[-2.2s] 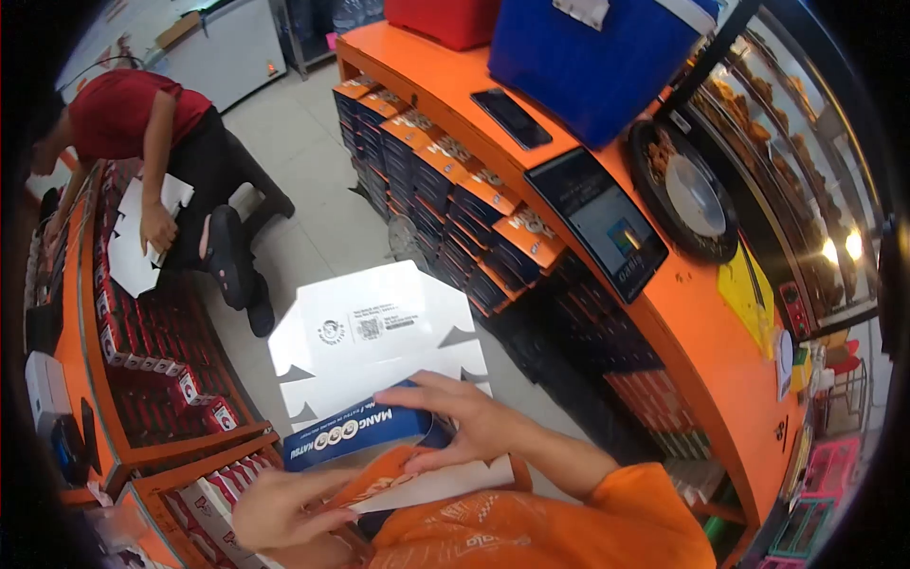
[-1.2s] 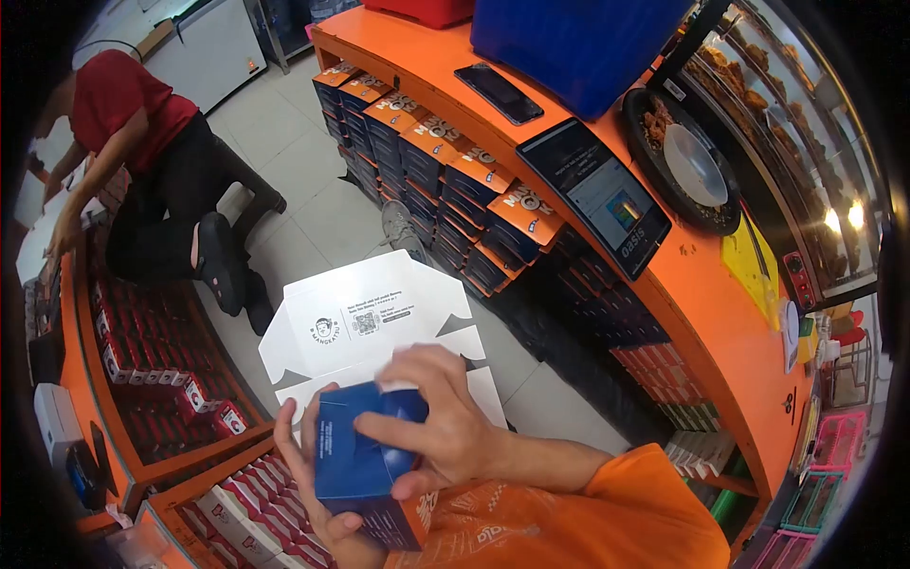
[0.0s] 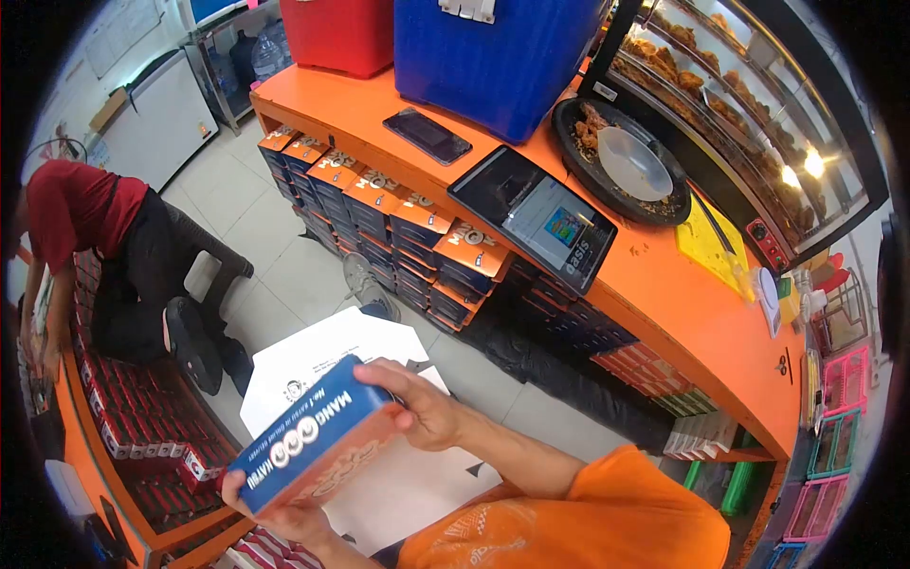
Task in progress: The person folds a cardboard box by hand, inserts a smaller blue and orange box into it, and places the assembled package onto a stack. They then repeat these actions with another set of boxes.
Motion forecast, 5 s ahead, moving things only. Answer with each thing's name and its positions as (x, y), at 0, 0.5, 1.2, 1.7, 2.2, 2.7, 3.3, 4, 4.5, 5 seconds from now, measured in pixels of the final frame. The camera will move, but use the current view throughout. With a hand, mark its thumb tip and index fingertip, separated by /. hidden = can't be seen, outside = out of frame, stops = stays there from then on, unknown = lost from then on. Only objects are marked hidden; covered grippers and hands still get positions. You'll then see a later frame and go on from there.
orange and blue cardboard box: (321, 441) (332, 438) (449, 410) (517, 362) (494, 330) (483, 337) (487, 337) (492, 320) stops
orange and blue cardboard box: (387, 469) (387, 469) (387, 469) (387, 469) (387, 469) (387, 469) (387, 469) (383, 392) (361, 421) (318, 449)
left hand: (273, 510)/(230, 455) (295, 460)/(267, 450) (277, 458)/(253, 415) (443, 412)/(369, 375) (309, 477)/(267, 462) (277, 504)/(251, 498) (278, 498)/(252, 490) (470, 423)/(403, 370) (449, 450)/(418, 423) (345, 488)/(336, 456)
right hand: (404, 421)/(360, 362) (363, 427)/(361, 387) (510, 403)/(490, 346) (530, 367)/(528, 373) (501, 327)/(501, 338) (486, 327)/(489, 330) (490, 335)/(496, 341) (458, 410)/(456, 415) (439, 427)/(432, 416) (438, 406)/(443, 391)

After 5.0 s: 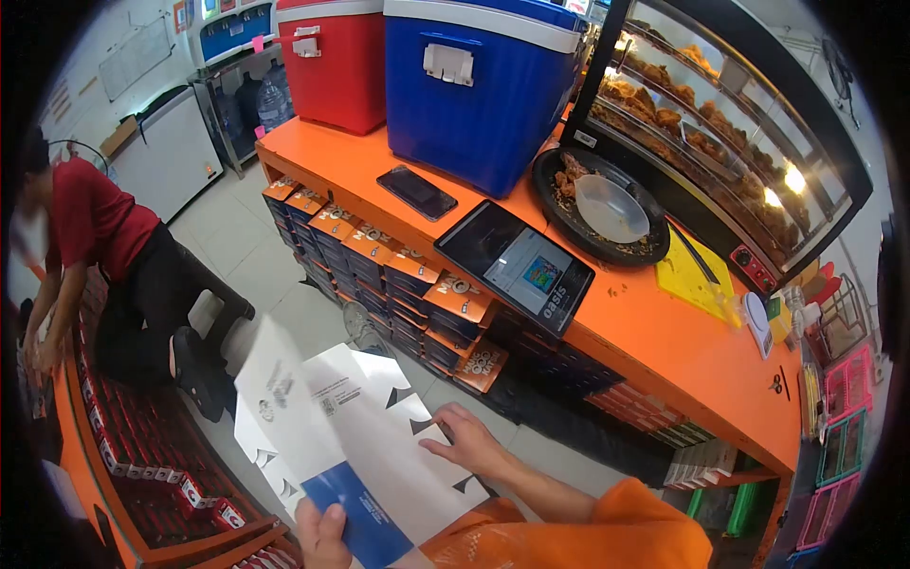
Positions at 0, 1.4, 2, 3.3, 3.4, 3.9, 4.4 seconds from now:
orange and blue cardboard box: (313, 462) (260, 479) (240, 484) (339, 462) (340, 455) (328, 466) (340, 482)
left hand: (336, 505)/(329, 477) (335, 494)/(300, 471) (341, 487)/(309, 471) (368, 558)/(329, 566) (356, 560)/(331, 553) (351, 565)/(332, 540) outside/(368, 560)
right hand: (426, 440)/(431, 426) (392, 501)/(385, 483) (397, 498)/(390, 485) (393, 539)/(374, 507) (412, 552)/(363, 514) (376, 556)/(325, 483) outside/(349, 531)

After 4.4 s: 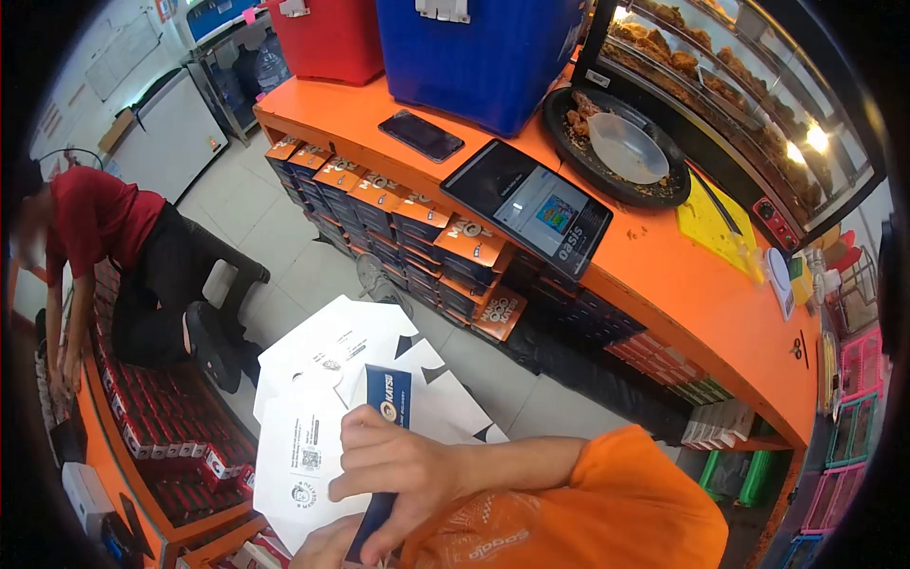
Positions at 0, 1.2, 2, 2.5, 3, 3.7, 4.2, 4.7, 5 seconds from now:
orange and blue cardboard box: (348, 441) (314, 432) (267, 483) (320, 477) (346, 451) (377, 454) (355, 481) (346, 492) (367, 522)
left hand: (386, 552)/(373, 526) (321, 513)/(311, 496) (242, 492)/(227, 469) (314, 473)/(288, 453) (351, 437)/(325, 415) (325, 530)/(308, 478) (340, 514)/(335, 416) (332, 513)/(311, 419) (332, 515)/(352, 426)
right hand: (362, 538)/(347, 497) (372, 532)/(342, 511) (334, 535)/(294, 499) (351, 497)/(332, 442) (408, 464)/(352, 437) (427, 419)/(399, 349) (371, 460)/(344, 410) (354, 484)/(361, 424) (357, 495)/(351, 456)

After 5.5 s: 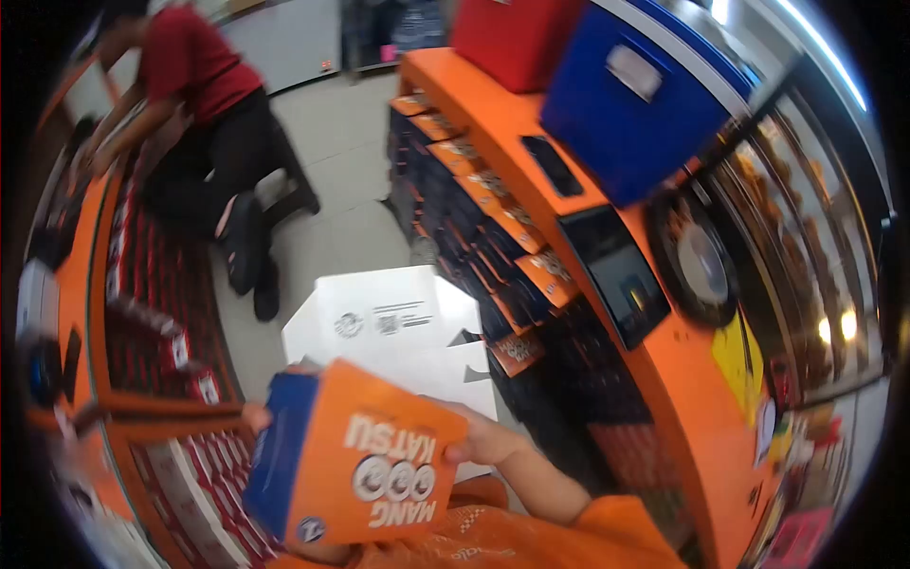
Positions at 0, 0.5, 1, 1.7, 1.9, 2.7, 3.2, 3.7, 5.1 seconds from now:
orange and blue cardboard box: (358, 458) (399, 383) (393, 381) (568, 377) (561, 412) (515, 357) (517, 356) (523, 350) (539, 346)
orange and blue cardboard box: (391, 349) (391, 349) (391, 349) (391, 349) (391, 349) (391, 349) (391, 349) (391, 349) (401, 382)
left hand: (286, 422)/(310, 365) (340, 415)/(289, 355) (349, 401)/(314, 358) (314, 352)/(284, 321) (292, 342)/(267, 315) (274, 395)/(271, 392) (280, 387)/(277, 385) (281, 386)/(278, 385) (462, 438)/(457, 416)
right hand: (427, 431)/(409, 390) (459, 389)/(446, 328) (425, 386)/(436, 353) (598, 410)/(591, 387) (577, 428)/(565, 423) (528, 355)/(537, 363) (514, 365)/(501, 376) (524, 359)/(514, 365) (472, 421)/(461, 398)

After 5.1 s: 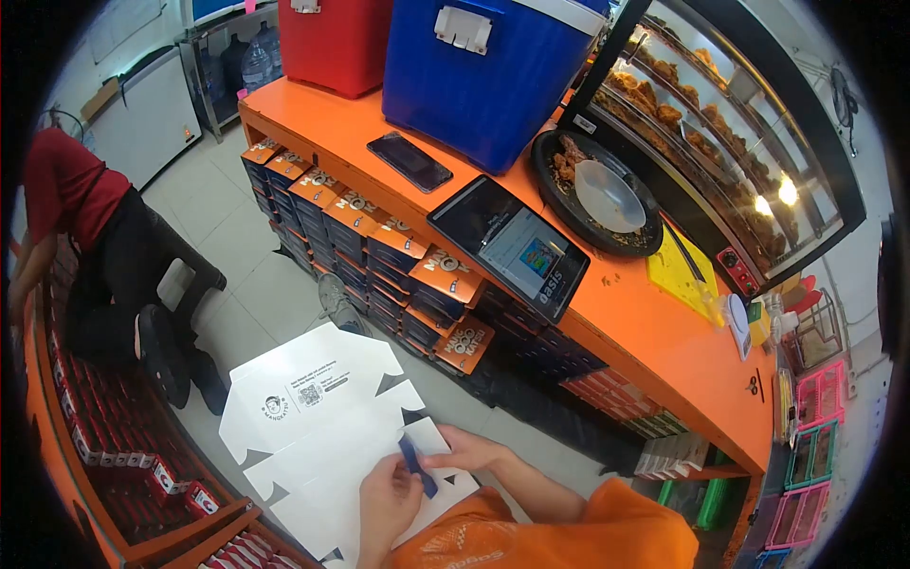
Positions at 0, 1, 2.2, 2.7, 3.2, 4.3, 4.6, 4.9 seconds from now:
orange and blue cardboard box: (341, 444) (250, 500) (325, 456) (304, 449) (318, 448) (293, 506) (290, 520) (295, 532)
left hand: (421, 475)/(407, 455) (318, 508)/(285, 484) outside (322, 546)/(318, 545) (327, 543)/(321, 538) (268, 530)/(243, 500) (284, 541)/(254, 512) (294, 558)/(262, 525)
right hand: (423, 455)/(407, 433) (381, 510)/(362, 496) (411, 542)/(355, 508) outside/(275, 546) (360, 558)/(339, 544) outside outside/(345, 568) outside/(332, 536)

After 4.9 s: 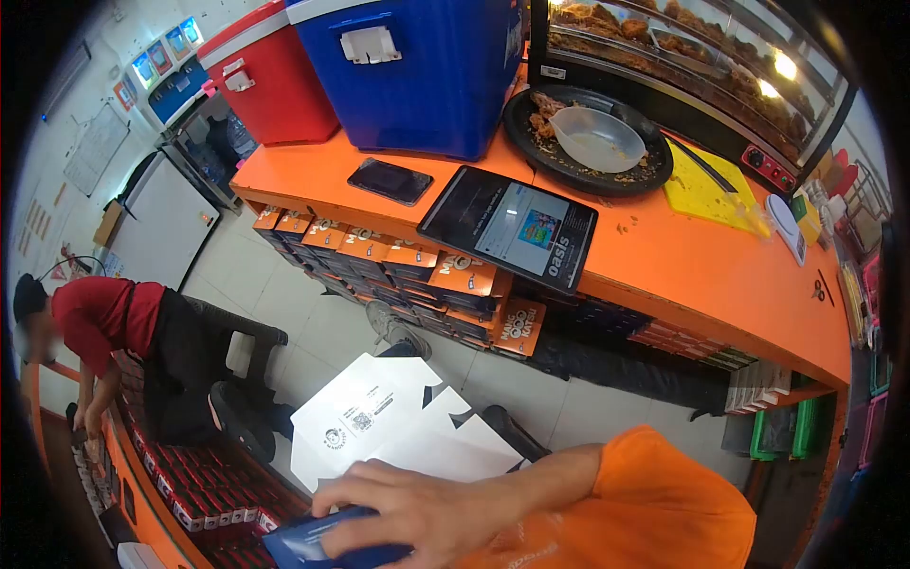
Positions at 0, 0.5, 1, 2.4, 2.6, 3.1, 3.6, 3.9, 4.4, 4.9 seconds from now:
orange and blue cardboard box: (327, 541) (355, 500) (386, 526) (384, 523) (386, 511) (405, 520) (388, 507) (379, 459) (384, 462) (386, 471)
left hand: (333, 563)/(312, 540) (350, 493)/(321, 479) (418, 542)/(398, 513) (384, 568)/(365, 493) (390, 552)/(368, 485) (396, 549)/(385, 480) (312, 525)/(311, 488) (361, 510)/(322, 479) (356, 495)/(331, 481) (343, 501)/(324, 483)
right hand: outside/(337, 540) (427, 515)/(376, 495) (443, 549)/(365, 511) (389, 489)/(369, 456) (408, 539)/(369, 496) (421, 511)/(411, 502) (430, 474)/(401, 435) (429, 436)/(397, 396) (419, 442)/(402, 403) (422, 463)/(403, 414)

